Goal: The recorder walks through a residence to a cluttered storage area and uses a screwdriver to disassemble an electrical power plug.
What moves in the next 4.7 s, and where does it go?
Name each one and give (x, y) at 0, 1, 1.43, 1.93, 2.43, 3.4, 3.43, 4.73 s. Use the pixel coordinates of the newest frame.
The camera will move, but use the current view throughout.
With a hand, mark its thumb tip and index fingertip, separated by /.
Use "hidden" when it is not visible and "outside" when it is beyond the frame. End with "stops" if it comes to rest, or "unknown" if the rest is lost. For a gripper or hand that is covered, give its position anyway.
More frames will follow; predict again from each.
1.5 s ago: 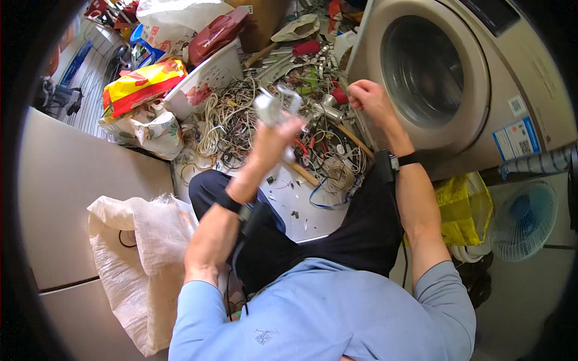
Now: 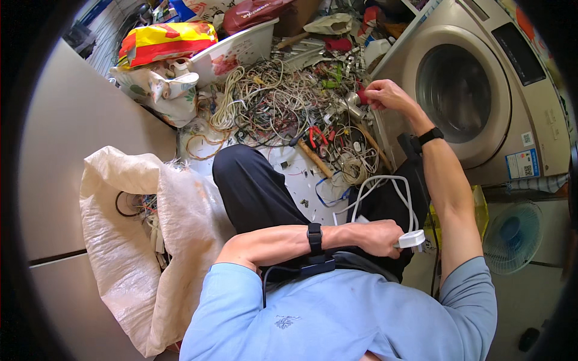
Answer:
white power plug with grey cord: (411, 239) (246, 50) (275, 50) (289, 61) (324, 87) (304, 86) (303, 86) (304, 95)
red and black screwdriver: hidden hidden hidden hidden (344, 79) (333, 75) (338, 76) (358, 87)
left hand: (395, 255)/(396, 248) (274, 52)/(280, 54) (304, 57)/(304, 57) (310, 68)/(312, 71) (333, 102)/(333, 105) (316, 89)/(305, 79) (314, 90)/(300, 78) (293, 79)/(316, 89)
right hand: (366, 94)/(368, 98) (335, 146)/(335, 148) (342, 132)/(345, 134) (336, 138)/(336, 143) (340, 89)/(331, 79) (339, 82)/(334, 75) (344, 82)/(340, 73) (366, 91)/(372, 85)

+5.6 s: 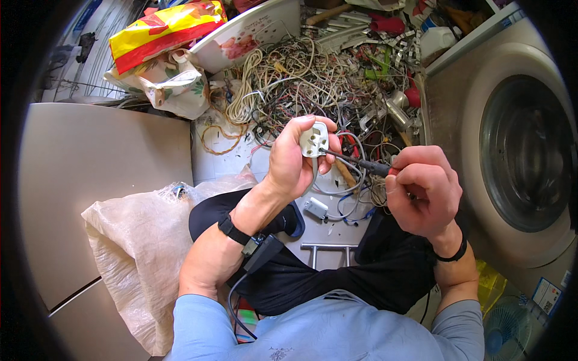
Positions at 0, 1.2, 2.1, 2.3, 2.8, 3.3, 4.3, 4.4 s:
white power plug with grey cord: (313, 140) (318, 151) (317, 144) (315, 144) (316, 147) (314, 146) (307, 146) (306, 146)
red and black screwdriver: (377, 169) (372, 165) (382, 158) (399, 163) (375, 167) (369, 167) (364, 163) (364, 163)
left hand: (306, 116)/(332, 123) (315, 127)/(335, 141) (310, 120)/(335, 131) (309, 122)/(332, 127) (311, 127)/(329, 127) (309, 127)/(324, 126) (297, 116)/(318, 129) (297, 116)/(318, 129)
right hand: (394, 172)/(405, 171) (388, 164)/(394, 165) (399, 158)/(407, 153) (413, 167)/(425, 165) (387, 175)/(397, 173) (380, 176)/(389, 171) (372, 172)/(387, 169) (373, 171)/(387, 168)

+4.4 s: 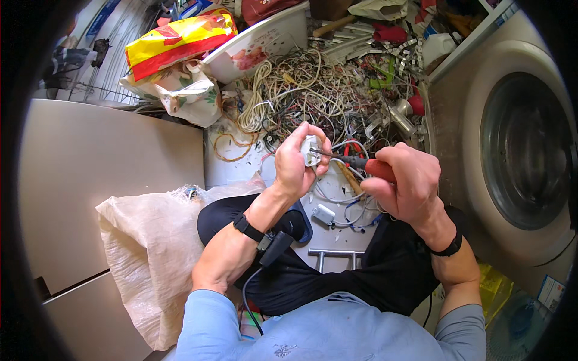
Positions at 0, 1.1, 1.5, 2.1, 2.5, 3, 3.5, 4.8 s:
white power plug with grey cord: (311, 151) (308, 149) (309, 153) (299, 152) (309, 130) (300, 135) (294, 137) (300, 137)
red and black screwdriver: (359, 162) (351, 159) (351, 164) (343, 161) (368, 126) (357, 137) (349, 155) (349, 151)
left hand: (302, 123)/(321, 135) (301, 126)/(316, 133) (302, 128)/(318, 136) (299, 128)/(310, 137) (306, 109)/(317, 116) (299, 112)/(310, 119) (292, 115)/(303, 121) (296, 116)/(308, 123)
right hand: (367, 169)/(380, 166) (360, 166)/(371, 159) (359, 173)/(369, 162) (355, 163)/(364, 154) (379, 116)/(386, 108) (374, 127)/(380, 119) (357, 160)/(366, 141) (359, 152)/(373, 138)

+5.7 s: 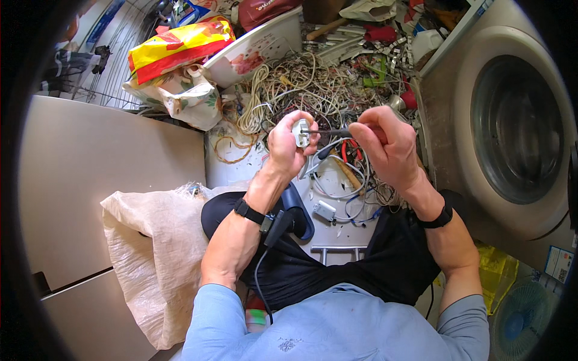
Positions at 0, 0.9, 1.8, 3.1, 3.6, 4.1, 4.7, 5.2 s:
red and black screwdriver: (345, 133) (342, 130) (345, 136) (372, 123) (370, 119) (369, 126) (349, 135) (348, 136)
left hand: (298, 114)/(308, 118) (294, 109)/(305, 114) (297, 111)/(310, 115) (292, 106)/(308, 109) (314, 116)/(312, 119) (284, 99)/(304, 109) stops
right hand: (353, 136)/(362, 118) (352, 128)/(358, 107) (355, 135)/(356, 122) (389, 124)/(392, 110) (386, 120)/(389, 110) (384, 126)/(387, 120) (364, 133)/(366, 128) (363, 134)/(365, 129)

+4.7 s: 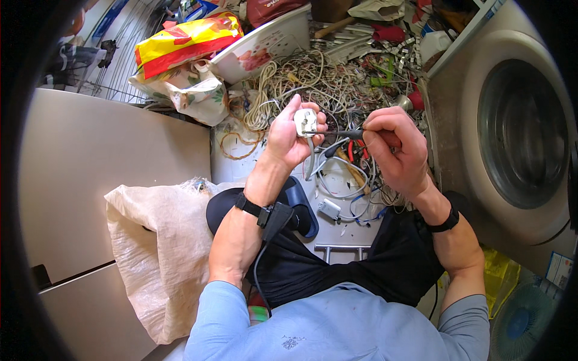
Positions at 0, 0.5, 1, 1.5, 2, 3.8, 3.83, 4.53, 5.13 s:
white power plug with grey cord: (305, 123) (306, 122) (308, 126) (303, 128) (293, 129) (295, 141) (295, 139) (293, 140) (280, 145)
red and black screwdriver: (356, 134) (354, 135) (348, 138) (343, 145) (333, 160) (334, 154) (336, 151) (334, 151) (322, 153)
left hand: (295, 95)/(313, 105) (295, 96)/(312, 106) (294, 100)/(314, 110) (293, 103)/(308, 113) (289, 107)/(299, 118) (292, 119)/(301, 129) (289, 117)/(299, 126) (289, 117)/(298, 128) (277, 121)/(285, 129)
right hand: (371, 133)/(372, 128) (370, 134)/(371, 129) (362, 140)/(366, 137) (353, 148)/(359, 142) (341, 165)/(333, 152) (338, 141)/(355, 139) (338, 139)/(355, 136) (345, 145)/(349, 135) (330, 156)/(338, 146)

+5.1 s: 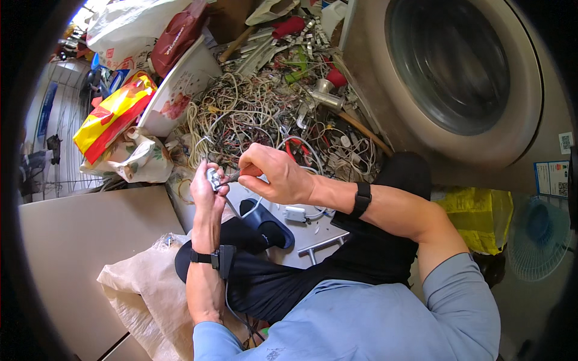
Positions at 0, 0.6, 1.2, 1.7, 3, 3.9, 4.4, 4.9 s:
white power plug with grey cord: (214, 180) (208, 180) (213, 180) (231, 184) (229, 172) (239, 164) (233, 160) (234, 157)
red and black screwdriver: (234, 177) (237, 177) (246, 173) (250, 180) (248, 164) (258, 155) (260, 148) (265, 136)
left hand: (203, 160)/(213, 164) (199, 161)/(208, 165) (203, 162)/(212, 165) (223, 162)/(232, 167) (219, 156)/(226, 160) (226, 150)/(234, 151) (216, 145)/(229, 147) (216, 142)/(231, 142)
right hand: (243, 177)/(245, 165) (243, 185)/(242, 170) (252, 181)/(250, 164) (258, 186)/(253, 178) (258, 153)/(248, 138) (262, 141)/(257, 129) (263, 137)/(258, 118) (274, 117)/(266, 104)

